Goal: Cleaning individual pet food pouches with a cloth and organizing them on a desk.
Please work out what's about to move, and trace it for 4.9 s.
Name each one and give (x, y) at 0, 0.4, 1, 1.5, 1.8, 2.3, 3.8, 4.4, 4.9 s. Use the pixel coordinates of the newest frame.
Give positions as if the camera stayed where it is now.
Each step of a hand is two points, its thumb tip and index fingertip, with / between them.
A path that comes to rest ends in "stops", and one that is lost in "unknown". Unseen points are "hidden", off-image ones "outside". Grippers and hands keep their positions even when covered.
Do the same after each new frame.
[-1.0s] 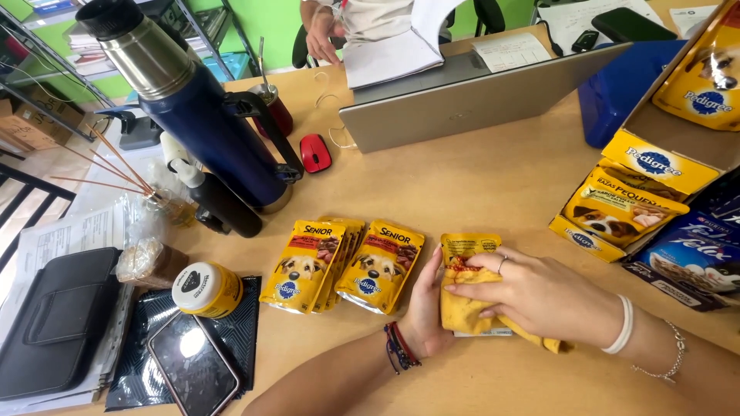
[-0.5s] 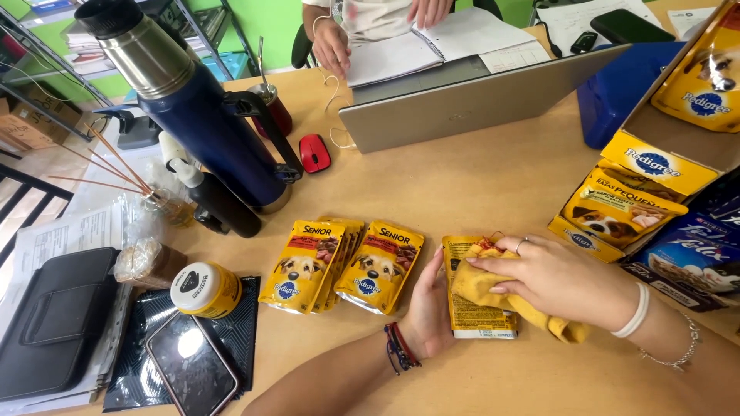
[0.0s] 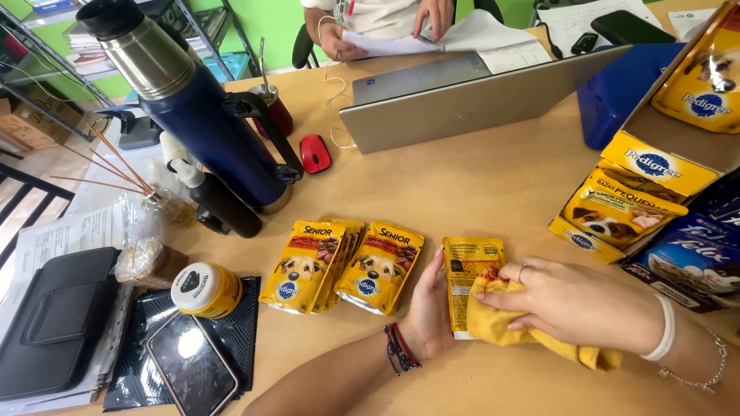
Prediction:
yellow cleaning cloth: (526, 321) (498, 318) (509, 288) (517, 257) (508, 270) (491, 287) (487, 294) stops
yellow Pedigree Senior pouch: (475, 287) (475, 285) (482, 285) (453, 256) (421, 252) (393, 265) (388, 263) stops
left hand: (444, 250)/(499, 256) (446, 250)/(497, 254) (455, 266)/(488, 265) (462, 251)/(474, 222) (432, 276)/(451, 214) (427, 276)/(409, 234) (391, 264)/(375, 251) (423, 292)/(382, 278) (405, 289)/(380, 295)
right hand: (516, 311)/(477, 299) (504, 321)/(457, 302) (502, 282)/(465, 264) (513, 256)/(483, 223) (503, 269)/(475, 238) (490, 289)/(463, 261) (484, 297)/(459, 272) stops

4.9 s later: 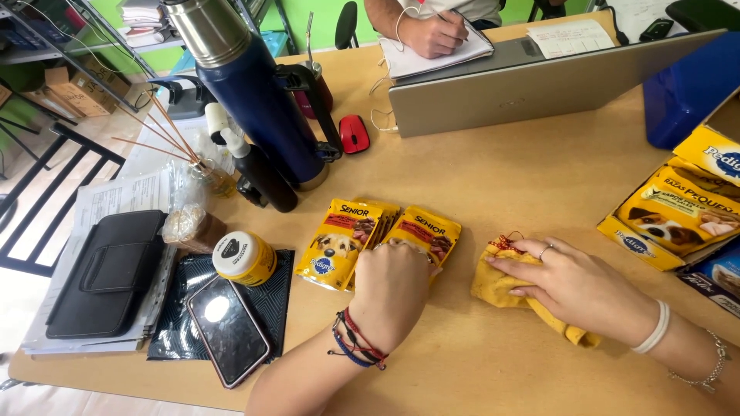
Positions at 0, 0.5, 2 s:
left hand: (435, 272)/(410, 276) (389, 273)/(400, 285) (393, 275)/(406, 283)

